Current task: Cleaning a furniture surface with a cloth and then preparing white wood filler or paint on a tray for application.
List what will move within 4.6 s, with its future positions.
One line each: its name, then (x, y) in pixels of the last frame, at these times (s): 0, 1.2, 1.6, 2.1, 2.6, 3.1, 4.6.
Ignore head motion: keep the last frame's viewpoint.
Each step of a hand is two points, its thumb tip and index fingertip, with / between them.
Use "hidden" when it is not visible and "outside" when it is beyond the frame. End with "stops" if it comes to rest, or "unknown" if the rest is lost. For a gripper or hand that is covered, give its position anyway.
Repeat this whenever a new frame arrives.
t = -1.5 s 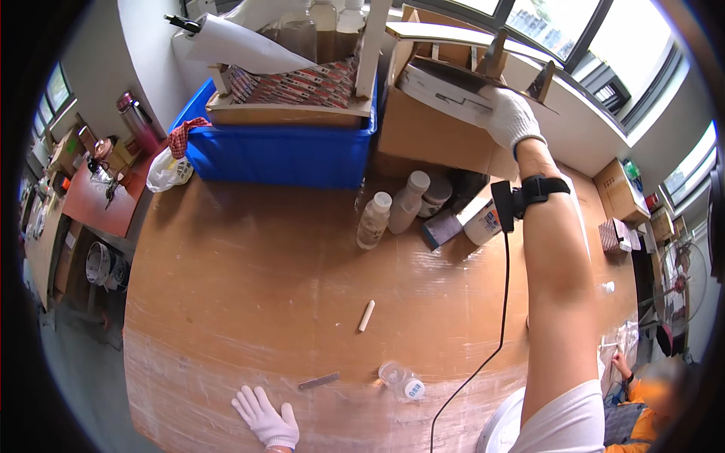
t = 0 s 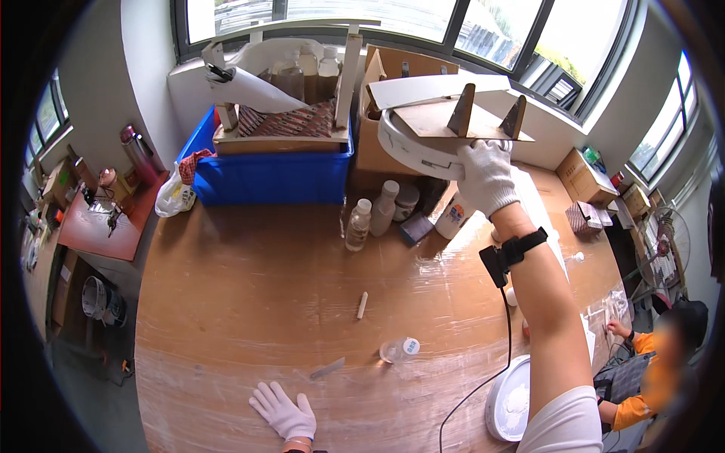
empty white bucket lid: (421, 156) (412, 230) (415, 230) (417, 241) (432, 211) (442, 202) (454, 311)
stained white bucket lid: (428, 140) (426, 205) (431, 211) (435, 211) (440, 160) (463, 131) (419, 178)
wooden board with upright brackets: (459, 118) (441, 158) (441, 155) (444, 157) (446, 131) (451, 111) (450, 116)
long white plank: (439, 87) (436, 113) (441, 123) (442, 124) (430, 105) (422, 102) (424, 106)
left hand: (303, 399)/(273, 385) (386, 160)/(368, 152) (386, 172)/(393, 178) (404, 221)/(400, 217) (410, 216)/(407, 210) (402, 203)/(398, 201) (379, 183)/(380, 182)
right hand: (469, 172)/(469, 160) (466, 230)/(464, 198) (464, 226)/(460, 189) (473, 215)/(467, 184) (488, 161)/(476, 142) (509, 126)/(507, 121) (503, 247)/(511, 207)

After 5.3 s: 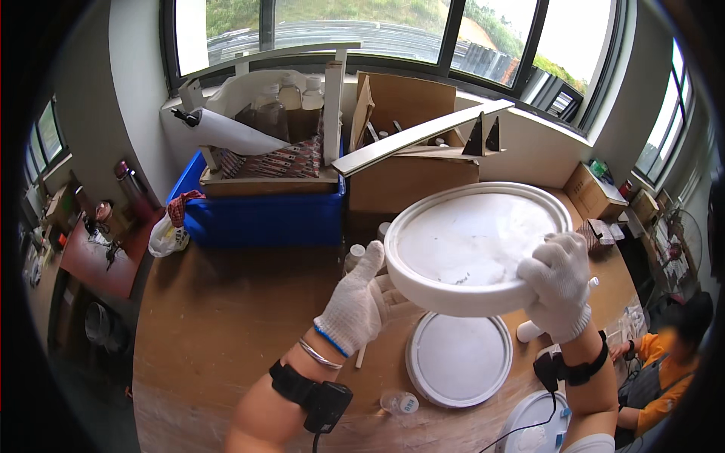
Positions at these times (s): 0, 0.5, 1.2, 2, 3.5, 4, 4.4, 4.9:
stained white bucket lid: (478, 245) (301, 331) (217, 394) (217, 394) hidden (401, 112) (417, 114) hidden
wooden board with upright brackets: (442, 147) (442, 147) (434, 149) (430, 151) hidden hidden (408, 152) (408, 152)
left hand: (371, 242)/(402, 254) (222, 371)/(241, 351) (200, 432)/(194, 431) (200, 433)/(194, 431) (298, 383)/(276, 365) (301, 418)/(282, 402) (290, 421)/(270, 401) (297, 419)/(276, 400)
right hand: (521, 283)/(523, 275) (538, 203)/(550, 156) (464, 135)/(478, 137) (439, 147)/(448, 149) unknown

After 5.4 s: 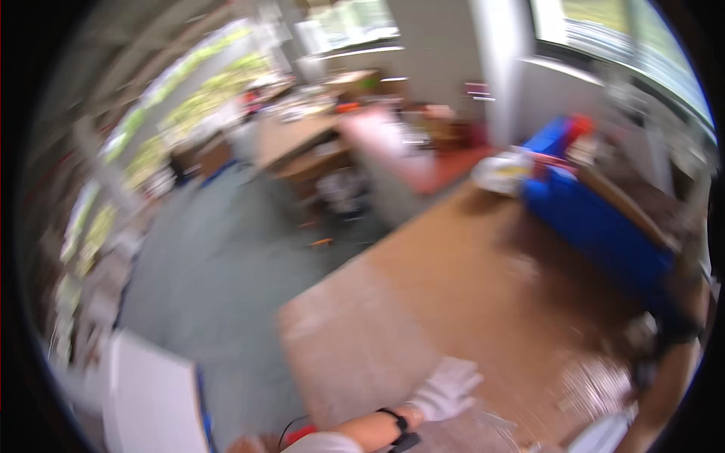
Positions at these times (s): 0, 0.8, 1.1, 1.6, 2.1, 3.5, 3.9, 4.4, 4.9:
empty white bucket lid: (600, 437) (600, 437) (600, 437) (600, 437) (600, 437) (600, 437) (600, 437) (600, 437) (592, 450)
left hand: (472, 397)/(477, 375) (449, 390)/(455, 365) (451, 390)/(458, 366) unknown

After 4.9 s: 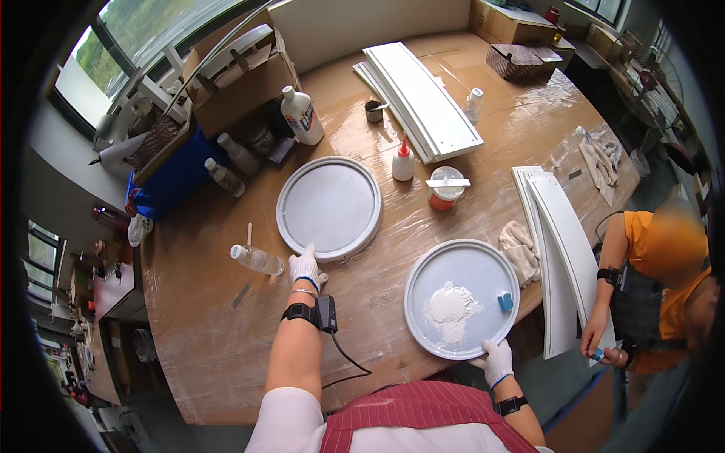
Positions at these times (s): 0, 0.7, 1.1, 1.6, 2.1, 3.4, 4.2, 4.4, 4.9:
empty white bucket lid: (328, 207) (368, 262) (413, 264) (472, 265) (451, 280) (461, 280) (442, 311) (437, 319) (425, 337)
round lid tray with white filler: (462, 299) (478, 286) (450, 255) (378, 248) (327, 200) (329, 189) (441, 257) (453, 254) (469, 251)
left hand: (313, 245)/(303, 252) (334, 300)/(318, 290) (387, 294)/(386, 290) (319, 288)/(329, 267) (295, 231)/(297, 225) (293, 215)/(301, 215) (373, 257)/(379, 253) (391, 247)/(396, 248) (417, 235)/(417, 238)
right hand: (484, 344)/(488, 332) (520, 332)/(516, 314) (512, 294)/(504, 271) (463, 278)/(457, 271) (481, 321)/(476, 338) (500, 312)/(504, 322) (495, 322)/(498, 332) (492, 323)/(496, 332) (489, 326)/(493, 327)

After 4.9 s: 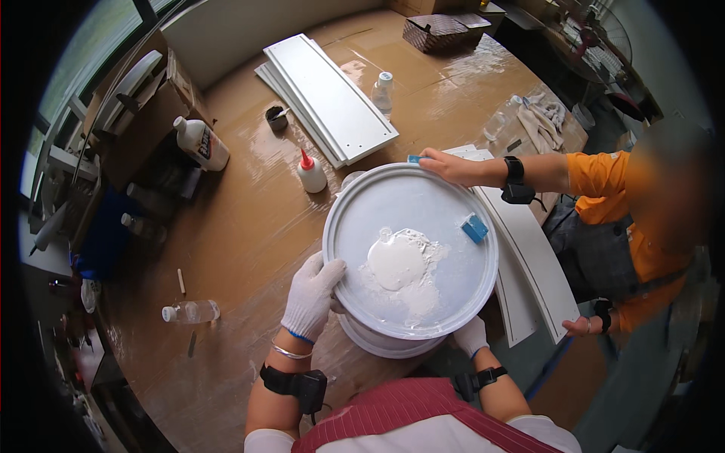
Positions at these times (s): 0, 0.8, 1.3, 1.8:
empty white bucket lid: (383, 343) (385, 276) (393, 265) (381, 267)
round lid tray with white filler: (410, 250) (479, 88) stops
left hand: (338, 261)/(343, 260) (335, 312)/(332, 310) (347, 302)/(342, 304) (255, 372)/(231, 362)
right hand: (447, 320)/(452, 319) (440, 300)/(446, 303) (454, 280)/(463, 277) (396, 272)/(394, 258)

